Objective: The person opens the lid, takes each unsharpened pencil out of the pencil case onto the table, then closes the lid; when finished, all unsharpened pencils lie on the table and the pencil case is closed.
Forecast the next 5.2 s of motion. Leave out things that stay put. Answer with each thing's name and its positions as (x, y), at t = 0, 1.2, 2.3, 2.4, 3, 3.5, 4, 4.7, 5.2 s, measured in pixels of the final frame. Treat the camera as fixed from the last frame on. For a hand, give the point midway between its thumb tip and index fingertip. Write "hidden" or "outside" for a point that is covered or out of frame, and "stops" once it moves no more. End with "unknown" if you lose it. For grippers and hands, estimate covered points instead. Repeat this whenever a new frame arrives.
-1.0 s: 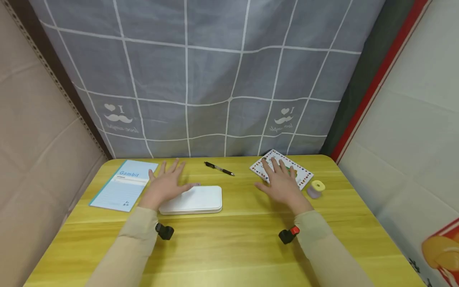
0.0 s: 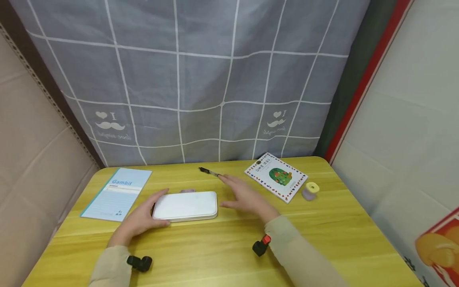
white pencil case: (185, 206) (184, 206) (183, 207) (182, 207) (182, 206) (181, 207) (181, 205) (181, 199) (182, 197)
left hand: (167, 207) (163, 205) (163, 208) (162, 208) (160, 207) (159, 206) (155, 206) stops
right hand: (219, 191) (201, 211) (201, 208) (200, 207) (199, 204) (198, 203) (201, 189) (209, 182) (210, 184)

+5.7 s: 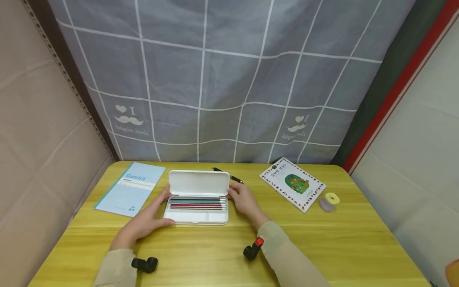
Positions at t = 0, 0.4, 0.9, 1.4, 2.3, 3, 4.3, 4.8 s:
red striped pencil: (198, 208) (198, 208) (198, 208) (198, 208) (198, 208) (197, 207) (226, 191) (244, 193)
right hand: (225, 189) (225, 191) (226, 190) (229, 184) (213, 201) (211, 205) (243, 190) (260, 192)

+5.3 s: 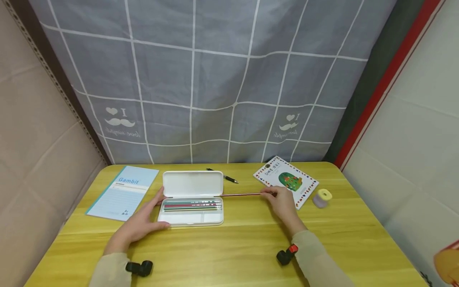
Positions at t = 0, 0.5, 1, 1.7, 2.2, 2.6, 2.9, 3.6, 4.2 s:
right hand: (261, 194) (262, 197) (263, 196) (261, 193) (242, 182) (217, 195) (209, 203) (208, 207) (208, 207)

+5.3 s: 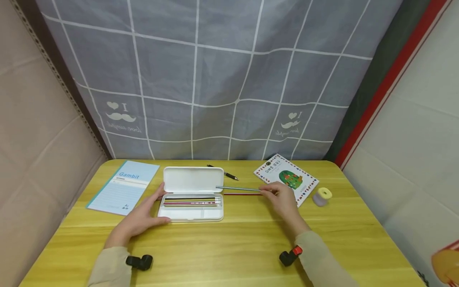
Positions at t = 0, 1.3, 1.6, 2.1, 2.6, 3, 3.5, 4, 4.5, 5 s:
teal striped pencil: (243, 189) (249, 200) (249, 200) (248, 199) (248, 200) (252, 197) stops
right hand: (261, 191) (267, 200) (266, 200) (266, 200) (266, 200) (263, 189) (238, 185) (214, 196) (211, 201) (207, 201)

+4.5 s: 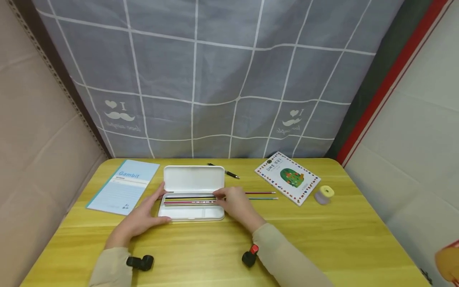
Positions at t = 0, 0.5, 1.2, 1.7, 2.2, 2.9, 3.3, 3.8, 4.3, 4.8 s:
pink striped pencil: (192, 203) (192, 203) (193, 200) (207, 200) (231, 193) (251, 198) (256, 203) (256, 204) (257, 205) (265, 208)
right hand: (211, 200) (208, 201) (210, 201) (226, 200) (250, 195) (270, 199) (274, 203) (270, 205) (269, 206) (261, 195)

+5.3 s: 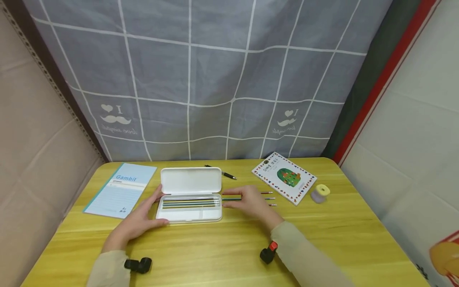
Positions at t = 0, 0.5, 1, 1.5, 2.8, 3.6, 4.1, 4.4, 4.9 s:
yellow striped pencil: (190, 201) (190, 201) (189, 203) (192, 199) (245, 201) (249, 209) stops
right hand: (222, 201) (209, 201) (206, 203) (210, 198) (267, 205) (269, 211) (268, 212) (267, 212) (264, 200)

